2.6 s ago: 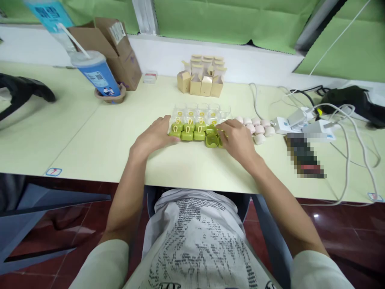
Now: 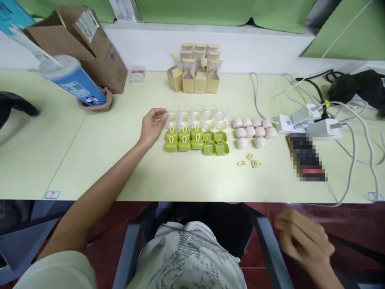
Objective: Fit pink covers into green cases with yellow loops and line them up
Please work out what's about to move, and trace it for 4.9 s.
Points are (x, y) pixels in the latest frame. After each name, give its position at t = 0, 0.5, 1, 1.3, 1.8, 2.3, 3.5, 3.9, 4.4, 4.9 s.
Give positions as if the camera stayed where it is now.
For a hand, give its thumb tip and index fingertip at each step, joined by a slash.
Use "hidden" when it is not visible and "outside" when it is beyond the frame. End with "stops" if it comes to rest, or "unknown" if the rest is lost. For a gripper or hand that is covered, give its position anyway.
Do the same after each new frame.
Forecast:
green case: (209, 149) (209, 149) (209, 149) (209, 149) (209, 149) (213, 154) (193, 169) (205, 126) (203, 147) (199, 144)
green case: (208, 136) (208, 136) (208, 136) (208, 136) (208, 136) (212, 141) (203, 157) stops
yellow loop: (241, 164) (241, 164) (241, 164) (241, 164) hidden hidden (245, 162) (237, 95) (206, 131) (202, 142)
left hand: (170, 114)/(165, 112) (174, 117)/(165, 110) (167, 114)/(164, 110) (173, 118)/(166, 108) (168, 117)/(170, 107) (158, 110)/(163, 108) (196, 174)/(194, 157) (209, 136)/(214, 115) (202, 159)/(211, 141) (196, 146)/(204, 148)
right hand: (282, 221)/(276, 233) (226, 151)/(221, 154) (258, 136)/(250, 134) (261, 132)/(255, 137) (225, 139)/(222, 139) (219, 143)/(216, 150) (244, 166)/(237, 163) (244, 103)/(233, 100) (214, 133)/(208, 140) (213, 144)/(213, 156)

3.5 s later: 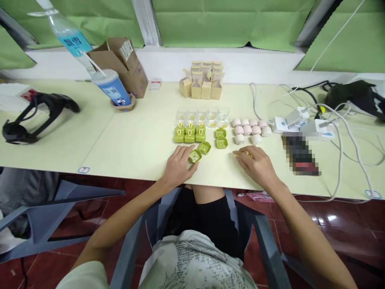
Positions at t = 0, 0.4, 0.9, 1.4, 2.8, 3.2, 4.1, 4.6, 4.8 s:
green case: (195, 157) (205, 116) (202, 132) (199, 129) (202, 125) (204, 127) (204, 123) (208, 109) (210, 107)
yellow loop: (240, 153) (223, 92) (205, 120) (202, 129) (202, 130) (203, 131) (196, 126) hidden hidden
left hand: (197, 161)/(196, 145) (208, 125)/(212, 108) (201, 141)/(209, 130) (196, 129)/(204, 135) (198, 126)/(206, 129) (200, 128)/(203, 134) (200, 118)/(197, 124) (206, 100)/(201, 110) (192, 97)/(191, 102)
right hand: (239, 156)/(233, 154) (229, 94)/(221, 92) (210, 119)/(205, 123) (209, 127)/(209, 137) (201, 128)/(201, 122) (202, 126)/(202, 126) (199, 123)/(203, 122) (202, 106)/(206, 107) (209, 111)/(205, 105)

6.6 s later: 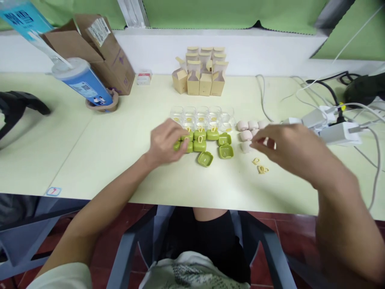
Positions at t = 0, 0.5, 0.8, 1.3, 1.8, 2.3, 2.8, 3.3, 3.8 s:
green case: (205, 159) (207, 162) (200, 147) (203, 149) (203, 153) (205, 148) (213, 151) (213, 157) (212, 155)
yellow loop: (256, 161) (254, 162) (229, 143) (206, 151) (205, 149) stops
left hand: (190, 139)/(188, 136) (211, 170)/(204, 167) (207, 158)/(204, 146) (211, 165)/(206, 138) (213, 169)/(211, 143) (211, 165)/(203, 135) (213, 166)/(211, 138) (206, 151)/(201, 148) (206, 150)/(201, 146)
right hand: (255, 150)/(258, 150) (257, 164)/(254, 164) (236, 150)/(234, 146) (210, 156)/(207, 158) (208, 160)/(203, 163) (212, 148)/(215, 135) (209, 150)/(213, 144) (206, 155)/(209, 149) (207, 155)/(210, 148)

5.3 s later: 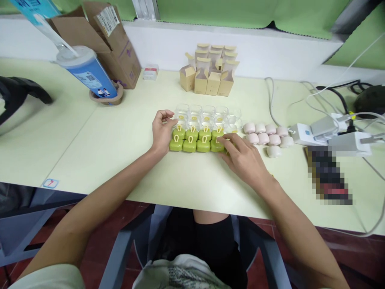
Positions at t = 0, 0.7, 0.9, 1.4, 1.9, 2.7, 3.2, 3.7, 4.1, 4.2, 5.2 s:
green case: hidden (242, 149) (211, 171) (199, 174) (198, 180) (211, 199) (233, 207) (218, 187) (229, 213) (230, 215) (220, 211)
green case: hidden (250, 138) (219, 163) (213, 168) stops
yellow loop: (266, 175) (266, 175) (266, 175) (266, 175) (272, 175) (216, 194) hidden hidden hidden hidden (208, 206)
left hand: (176, 122)/(171, 116) (176, 113)/(171, 117) (164, 104)/(159, 109) (205, 185)/(201, 161) (198, 187)/(200, 175) (209, 200)/(218, 190) (230, 205)/(243, 200) (219, 195)/(225, 181) (225, 217)/(237, 211) (225, 215)/(239, 211) (211, 195)/(216, 199)
right hand: (223, 148)/(218, 140) (243, 143)/(242, 144) (218, 161)/(212, 161) (259, 166)/(264, 168) (267, 175)/(259, 170) (216, 197)/(210, 200) (236, 206)/(231, 205) (224, 191)/(212, 187) (220, 218)/(223, 196) (224, 219)/(223, 201) (213, 215)/(214, 196)

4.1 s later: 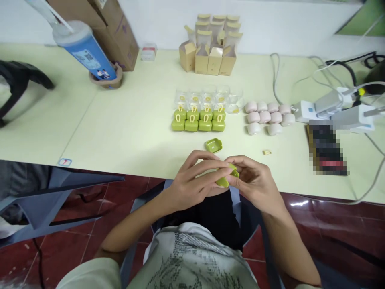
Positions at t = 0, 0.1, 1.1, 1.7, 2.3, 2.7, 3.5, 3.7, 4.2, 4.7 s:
green case: (227, 176) (228, 176) (220, 172) (249, 146) (237, 110) (232, 116) stops
green case: (213, 145) (213, 145) (213, 145) (213, 145) (213, 145) (213, 145) (213, 145) (215, 146) (213, 159) (212, 162)
yellow loop: hidden hidden (209, 167) (227, 132) (242, 103) (235, 110) stops
yellow loop: (267, 152) (267, 152) (267, 152) (267, 152) (267, 152) (267, 152) (267, 152) (267, 148) (231, 151) (217, 160)
left hand: (224, 181)/(235, 172) (223, 179)/(236, 171) (211, 163)/(215, 166) (185, 133)/(187, 134) (165, 90)/(164, 91) (175, 108)/(174, 105) (209, 145)/(212, 132) (218, 155)/(219, 137) (213, 167)/(219, 152) (214, 170)/(216, 152)
right hand: (219, 181)/(222, 164) (222, 181)/(222, 167) (213, 177)/(214, 164) (247, 141)/(247, 135) (240, 116)/(237, 108) (236, 120)/(232, 115) (268, 152)/(264, 152) (269, 148)/(263, 148) (230, 155)/(227, 150) (222, 165)/(217, 166)

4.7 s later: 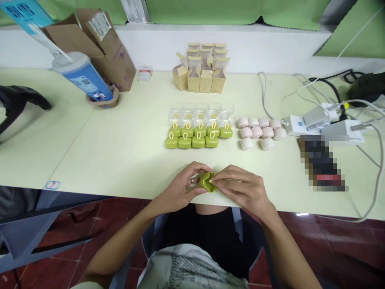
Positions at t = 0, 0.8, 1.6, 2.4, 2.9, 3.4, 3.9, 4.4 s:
green case: (207, 181) (208, 184) (210, 181) (223, 184) (216, 190) (211, 184) (233, 148) (228, 142)
yellow loop: (211, 181) hidden (209, 181) (212, 180) (208, 182) (225, 159) (239, 139) (227, 135)
left hand: (209, 190)/(210, 171) (210, 186)/(210, 170) (207, 188)/(205, 167) (214, 183)/(208, 188) (207, 176)/(202, 183) (204, 170)/(201, 177) unknown
right hand: (216, 186)/(211, 188) (216, 194)/(205, 197) (225, 184)/(217, 181) (213, 185)/(216, 179) (208, 188)/(210, 183) (210, 188)/(207, 178) (242, 152)/(233, 144) (237, 150)/(225, 138)

